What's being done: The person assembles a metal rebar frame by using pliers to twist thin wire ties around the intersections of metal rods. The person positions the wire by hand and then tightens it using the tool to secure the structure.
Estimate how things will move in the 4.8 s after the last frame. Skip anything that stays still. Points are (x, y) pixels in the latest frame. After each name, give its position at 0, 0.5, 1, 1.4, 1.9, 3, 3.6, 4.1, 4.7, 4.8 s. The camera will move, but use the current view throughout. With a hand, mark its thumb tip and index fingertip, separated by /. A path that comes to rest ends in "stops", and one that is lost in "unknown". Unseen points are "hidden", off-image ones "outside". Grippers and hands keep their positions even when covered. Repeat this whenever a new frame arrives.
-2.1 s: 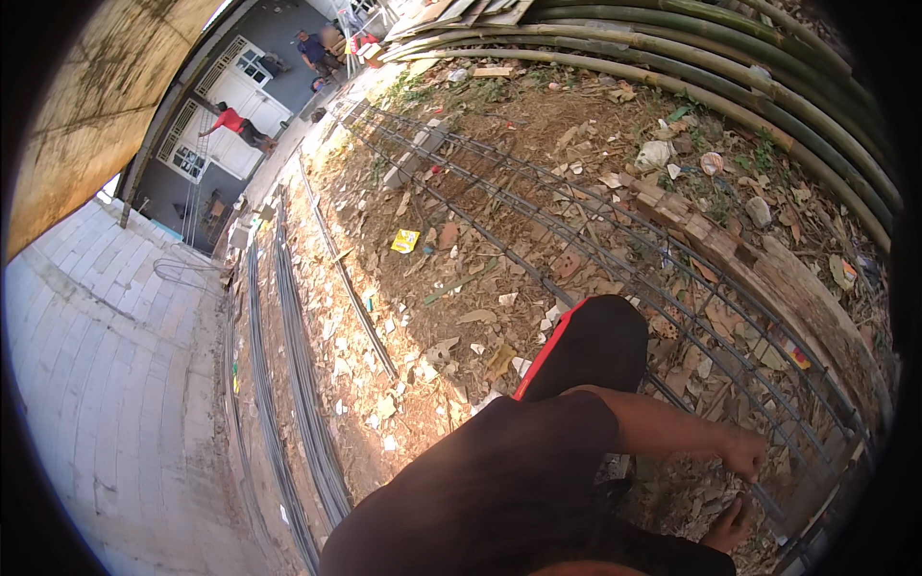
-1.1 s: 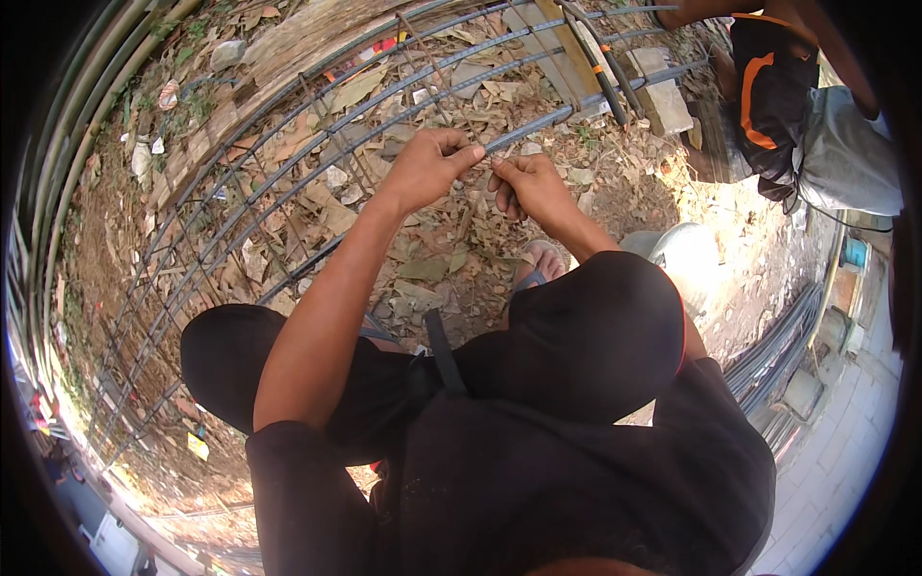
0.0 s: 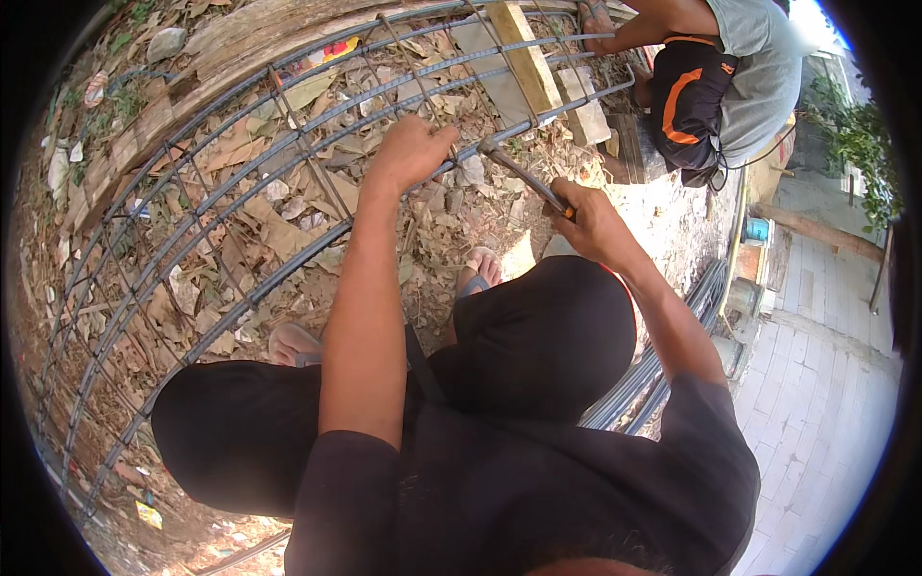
long pliers with black and orange handles: (530, 180) (518, 202) (535, 169) (528, 191) (518, 193) (519, 203) (507, 199) (534, 197) (544, 225) (544, 223)
left hand: (463, 131)/(435, 160) (429, 90)/(428, 135) (452, 110)/(444, 152) (469, 143)/(446, 165) (470, 144)/(445, 163) (470, 143)/(445, 166) (471, 143)/(449, 164) (476, 142)/(450, 163) (513, 73)/(491, 98) (515, 76)/(491, 102)
right hand: (556, 214)/(552, 200) (564, 227)/(539, 198) (558, 203)/(552, 178) (546, 221)/(533, 183) (557, 224)/(525, 181) (528, 240)/(542, 252) (535, 238)/(531, 230) (562, 216)/(556, 215) (550, 261)/(558, 246) (551, 266)/(556, 250)

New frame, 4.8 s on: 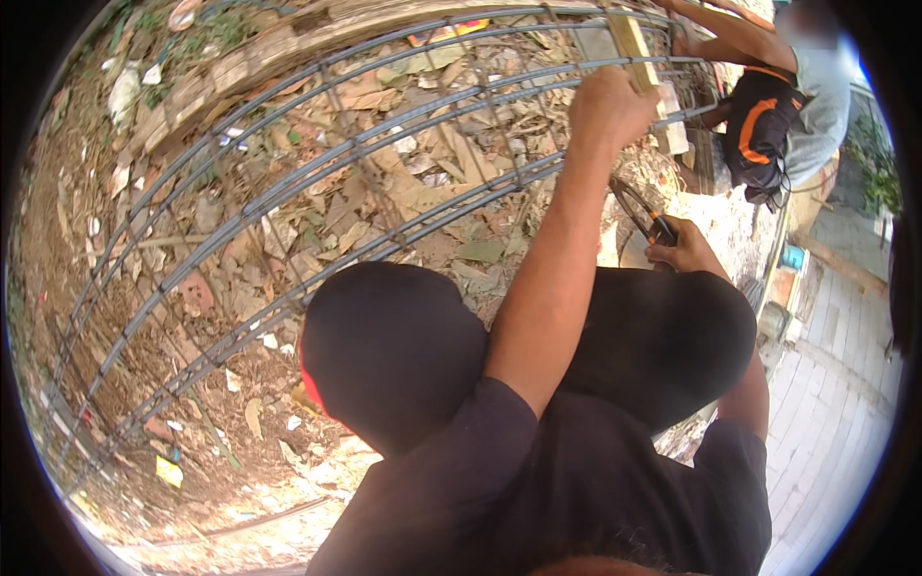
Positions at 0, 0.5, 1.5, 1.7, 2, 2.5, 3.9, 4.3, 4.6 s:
long pliers with black and orange handles: (647, 216) (641, 133) (667, 85) (669, 88) stops
thin wire tie: hidden hidden hidden (686, 102) hidden hidden (708, 5) (534, 26) (527, 19)
left hand: (657, 90)/(629, 105) (670, 147)/(652, 163) (618, 34)/(619, 55) (672, 106)/(673, 126) (695, 144)/(675, 123) (734, 114)/(728, 93) outside (505, 8)/(486, 28) (505, 6)/(497, 11)
right hand: (651, 254)/(655, 241) (673, 178)/(674, 162) (689, 107)/(699, 85) (741, 94)/(709, 69) (711, 83)/(712, 70) (724, 79)/(712, 62) (722, 40)/(710, 33) (572, 54)/(569, 60) (564, 46)/(561, 46)

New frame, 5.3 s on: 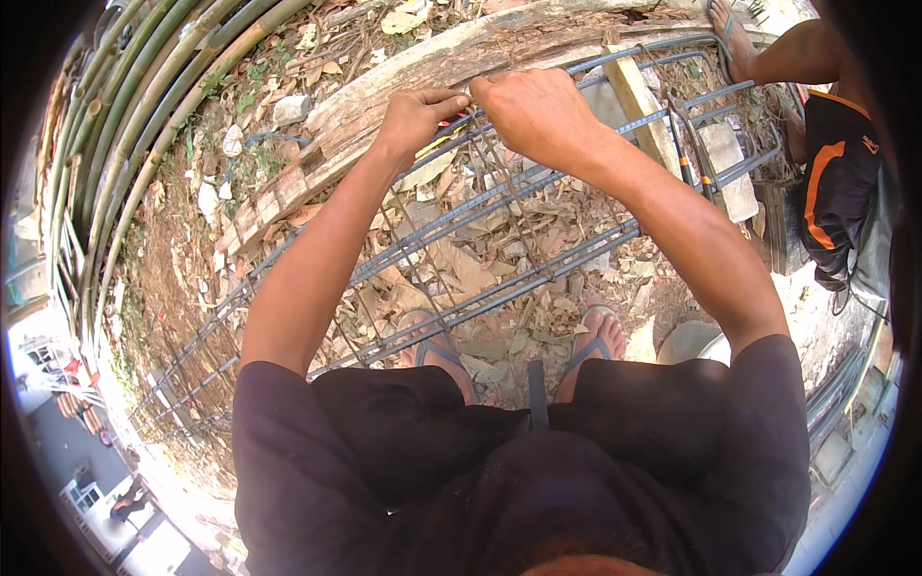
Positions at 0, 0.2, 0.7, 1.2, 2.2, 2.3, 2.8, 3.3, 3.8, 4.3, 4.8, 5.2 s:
thin wire tie: (471, 101) (473, 105) (472, 114) (495, 171) (498, 170) (494, 168) (504, 180) (488, 172) (492, 174) hidden hidden hidden
left hand: (466, 102)/(467, 101) (466, 102)/(464, 102) (460, 104)/(458, 109) (471, 149)/(446, 166) (499, 181)/(499, 173) (496, 184)/(500, 176) (493, 180)/(497, 173) (496, 184)/(489, 167) (490, 177)/(486, 173) (487, 126)/(487, 98) (410, 115)/(402, 99) (433, 119)/(427, 102)
right hand: (493, 105)/(491, 99) (506, 122)/(505, 118) (507, 138)/(506, 132) (557, 219)/(560, 214) (514, 156)/(514, 154) (500, 175)/(500, 173) (555, 209)/(525, 162) (498, 187)/(514, 188) (505, 172)/(503, 162) (525, 174)/(506, 167) (529, 160)/(526, 152) (513, 184)/(509, 154)

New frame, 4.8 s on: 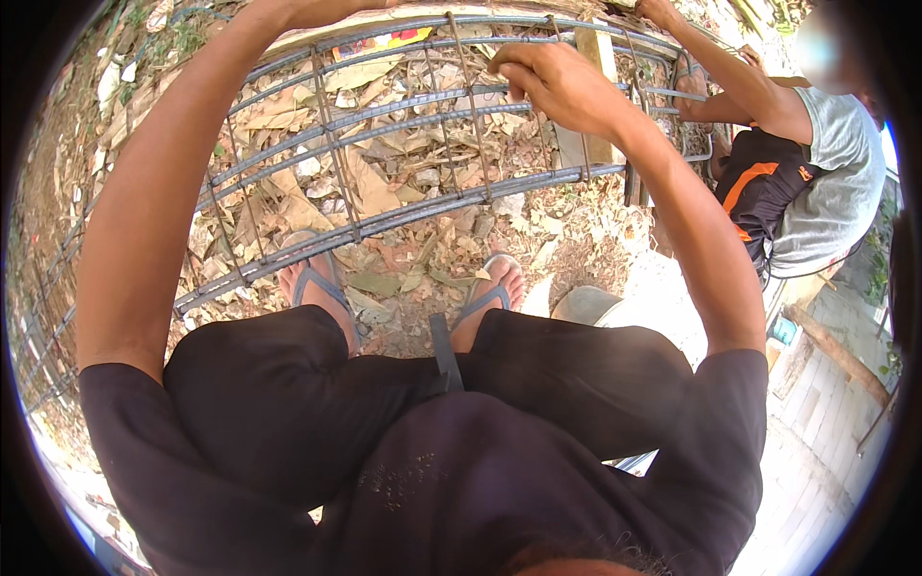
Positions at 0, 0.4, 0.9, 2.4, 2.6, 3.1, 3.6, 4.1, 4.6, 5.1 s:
long pliers with black and orange handles: (635, 166) (636, 153) (637, 138) (526, 53) (523, 55) (465, 52) (492, 66) (512, 86) (518, 104) (503, 75)
left hand: (384, 1)/outside (409, 11)/outside (480, 104)/(452, 84) (328, 61)/(306, 54) stops
right hand: (494, 78)/(489, 72) (464, 100)/(468, 70) (618, 146)/(650, 106) (600, 81)/(601, 73) (599, 85)/(601, 77) (564, 55)/(550, 48) (568, 91)/(560, 66) (565, 122)/(595, 132) (540, 136)/(577, 145) (582, 102)/(590, 78)

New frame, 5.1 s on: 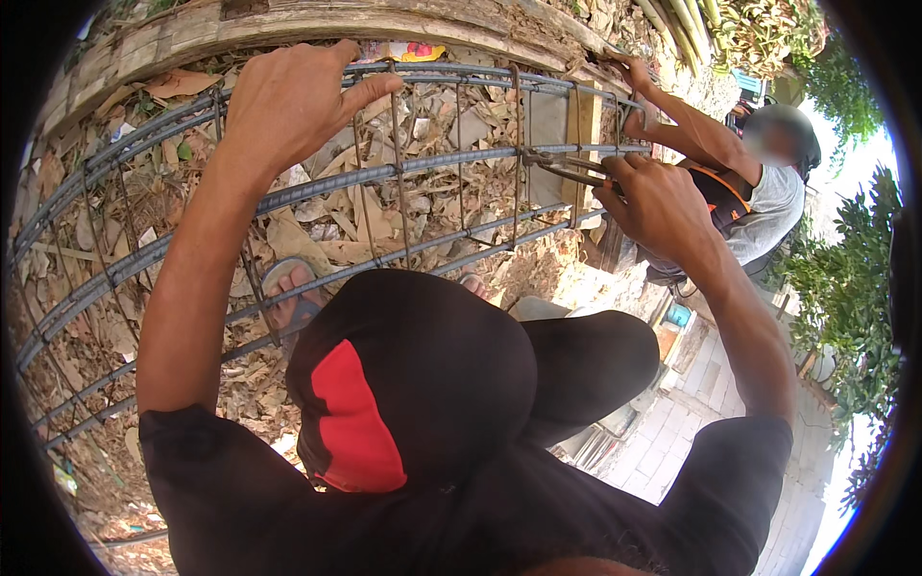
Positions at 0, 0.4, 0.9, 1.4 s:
long pliers with black and orange handles: (583, 171) (589, 161) (585, 196) (585, 195)
right hand: (605, 184)/(612, 163) (622, 172)/(619, 140) (595, 222)/(607, 211) (595, 196)/(604, 226)

